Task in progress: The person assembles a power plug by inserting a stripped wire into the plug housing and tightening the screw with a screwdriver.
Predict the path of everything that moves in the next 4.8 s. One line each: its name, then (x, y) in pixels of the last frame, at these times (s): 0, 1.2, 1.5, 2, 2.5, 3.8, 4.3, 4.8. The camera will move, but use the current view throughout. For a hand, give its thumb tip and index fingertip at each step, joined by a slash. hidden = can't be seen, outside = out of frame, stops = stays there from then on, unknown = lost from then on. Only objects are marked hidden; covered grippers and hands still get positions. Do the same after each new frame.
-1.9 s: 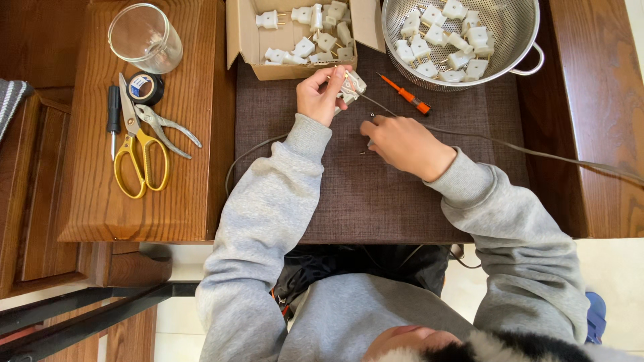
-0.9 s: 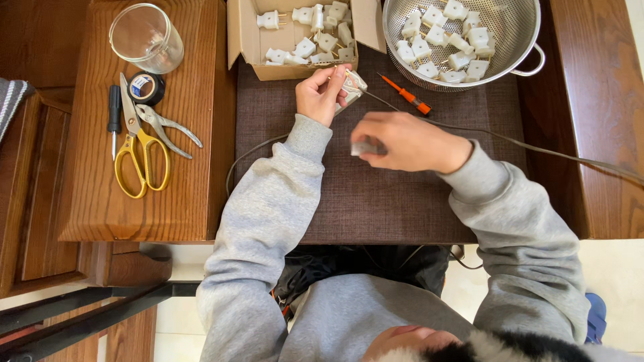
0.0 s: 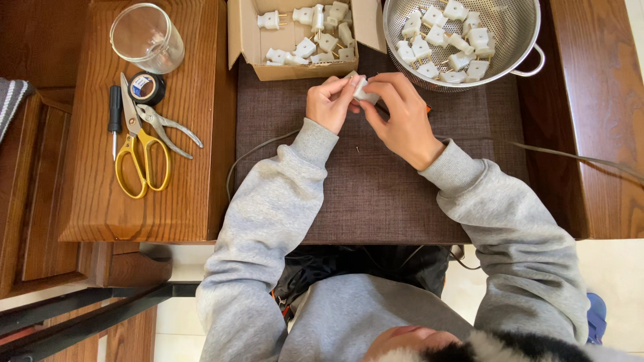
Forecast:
white plug cover: (365, 92) (364, 89) (367, 80) (366, 79) (358, 77) (369, 80) stops
tiny metal nut: (373, 114) (373, 114) (373, 114) (373, 114) (373, 114) (372, 88) (376, 87) hidden
left hand: (357, 79)/(360, 75) (358, 77)/(359, 74) (374, 90)/(367, 65) (364, 82)/(367, 63) (354, 76)/(348, 54) (367, 88)/(365, 74) (372, 91)/(369, 75) (368, 88)/(365, 75)
right hand: (366, 97)/(366, 89) (366, 98)/(367, 91) (371, 94)/(376, 88) (369, 93)/(364, 89) (373, 98)/(369, 95) (377, 87)/(379, 87) (383, 85)/(384, 84) (388, 81)/(383, 80)

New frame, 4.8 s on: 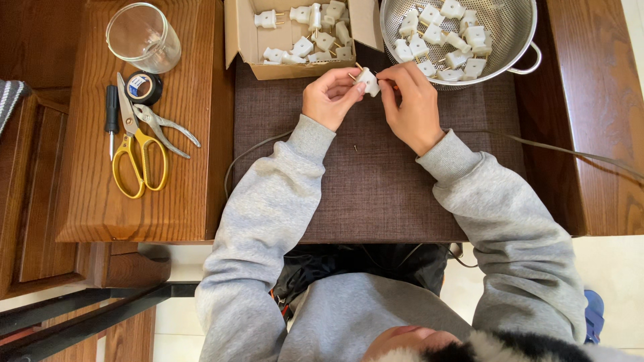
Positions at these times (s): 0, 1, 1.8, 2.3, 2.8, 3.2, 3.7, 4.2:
grey power cord: (485, 132) (499, 141) (492, 145) (485, 131) (485, 133) (485, 135) stops
right hand: (386, 80)/(380, 79) (408, 74)/(393, 67) (393, 92)/(396, 93) (377, 87)/(377, 88) (379, 85)/(379, 87) (376, 87)/(378, 88) (373, 88)/(383, 82) (376, 88)/(376, 80)

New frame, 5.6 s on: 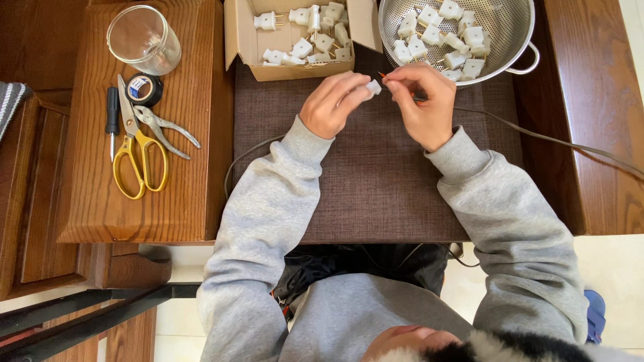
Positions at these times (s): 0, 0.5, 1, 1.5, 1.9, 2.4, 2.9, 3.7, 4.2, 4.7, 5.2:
white two-pin plug body: (371, 88) (368, 102) (366, 99) (357, 93) (363, 81) (361, 81) (360, 82) (379, 107) stops
orange screwdriver: (384, 76) (384, 76) (384, 76) (384, 76) (384, 76) (397, 88) (407, 123) (455, 48) (426, 72) (423, 76) (422, 77)
grey power cord: (487, 113) (485, 111) (486, 118) (487, 114) (487, 106) (487, 103) (421, 85) (470, 107) (538, 134) stops
small metal screw: (382, 80) (374, 97) hidden hidden hidden hidden hidden hidden hidden hidden hidden
left hand: (366, 91)/(368, 88) (370, 106)/(377, 107) (360, 105)/(380, 100) (356, 97)/(371, 91) (353, 87)/(359, 82) (353, 86)/(356, 82) (347, 84)/(353, 82) (372, 111)/(372, 115) (376, 112)/(374, 116) stops
right hand: (390, 78)/(389, 77) (379, 94)/(378, 94) (377, 93)/(375, 93) (376, 94)/(366, 87) (378, 110)/(386, 111) (405, 100)/(413, 95) (435, 121)/(420, 117) (502, 3)/(492, 19) (435, 43)/(440, 53) (428, 49)/(445, 57) (425, 57)/(439, 56)

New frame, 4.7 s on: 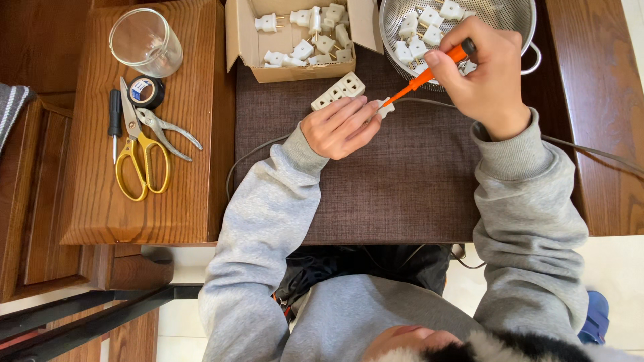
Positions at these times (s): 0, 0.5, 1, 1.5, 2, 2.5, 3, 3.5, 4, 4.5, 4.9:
white two-pin plug body: (383, 108) (384, 109) (386, 110) (387, 110) (386, 104) (377, 94) (362, 80) (350, 75) (322, 60) (312, 52) (333, 63)
orange screwdriver: (425, 76) (423, 78) (420, 73) (419, 74) (422, 68) (454, 60) (405, 89) (380, 99) (390, 101) (361, 121) (410, 84)
grey power cord: (545, 138) (545, 136) (458, 117) (465, 119) (463, 116) (463, 119) (529, 142) (493, 143) (500, 135) (493, 143) (498, 146)
left hand: (382, 114)/(378, 119) (379, 114)/(379, 117) (382, 119)/(380, 119) (380, 115)/(381, 116) (378, 108)/(381, 107) (364, 96)/(371, 86) (361, 86)/(352, 54) (358, 82)/(347, 61) (329, 66)/(317, 43) (309, 58)/(310, 43) (329, 68)/(332, 68)
right hand: (429, 49)/(447, 57) (427, 57)/(440, 56) (436, 56)/(420, 43) (422, 64)/(430, 51) (417, 52)/(427, 33) (445, 52)/(427, 28) (375, 91)/(381, 92) (362, 92)/(369, 93) (383, 100)/(385, 99) (355, 120)/(347, 110) (384, 80)/(384, 76)

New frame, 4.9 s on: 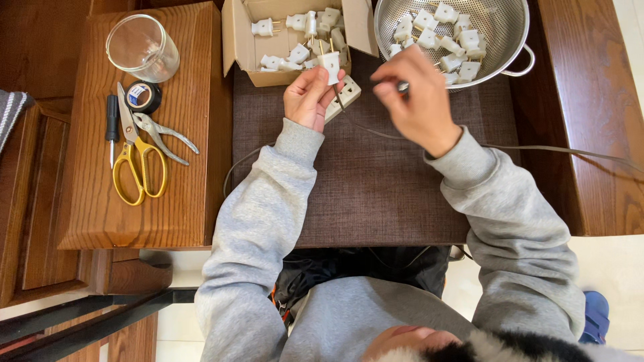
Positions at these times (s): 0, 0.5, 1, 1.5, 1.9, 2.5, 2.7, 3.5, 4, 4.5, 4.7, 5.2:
orange screwdriver: (401, 86) (390, 71) (382, 74) (381, 77) (384, 76) (375, 70) (376, 70) (389, 75) (389, 71) stops
grey power cord: (493, 147) (498, 144) (515, 141) (525, 144) stops
left hand: (324, 72)/(328, 72) (331, 74)/(337, 69) (327, 73)/(334, 70) (333, 75)/(339, 69) (335, 76)/(339, 70) (338, 78)/(337, 65) stops
right hand: (378, 83)/(378, 79) (405, 67)/(399, 64) (388, 76)/(390, 72) (389, 82)/(388, 81) (394, 78)/(389, 75) (393, 72)/(386, 69) (395, 75)/(385, 71) (393, 71)/(389, 70) (394, 64)/(391, 68) stops

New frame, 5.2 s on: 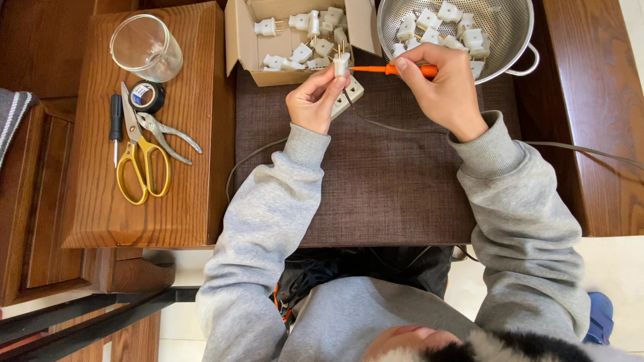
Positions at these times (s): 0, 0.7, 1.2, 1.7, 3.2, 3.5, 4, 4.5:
white two-pin plug body: (341, 64) (364, 79) (381, 99) stops
orange screwdriver: (392, 69) (431, 44) (412, 73) stops
grey power cord: (533, 143) (455, 135) (434, 137) stops
left hand: (343, 82)/(338, 70) (368, 100)/(359, 69) (380, 120)/(378, 89) stops
right hand: (398, 60)/(393, 67) (431, 29)/(441, 34) (392, 73)/(393, 76) (385, 81)/(392, 88) stops

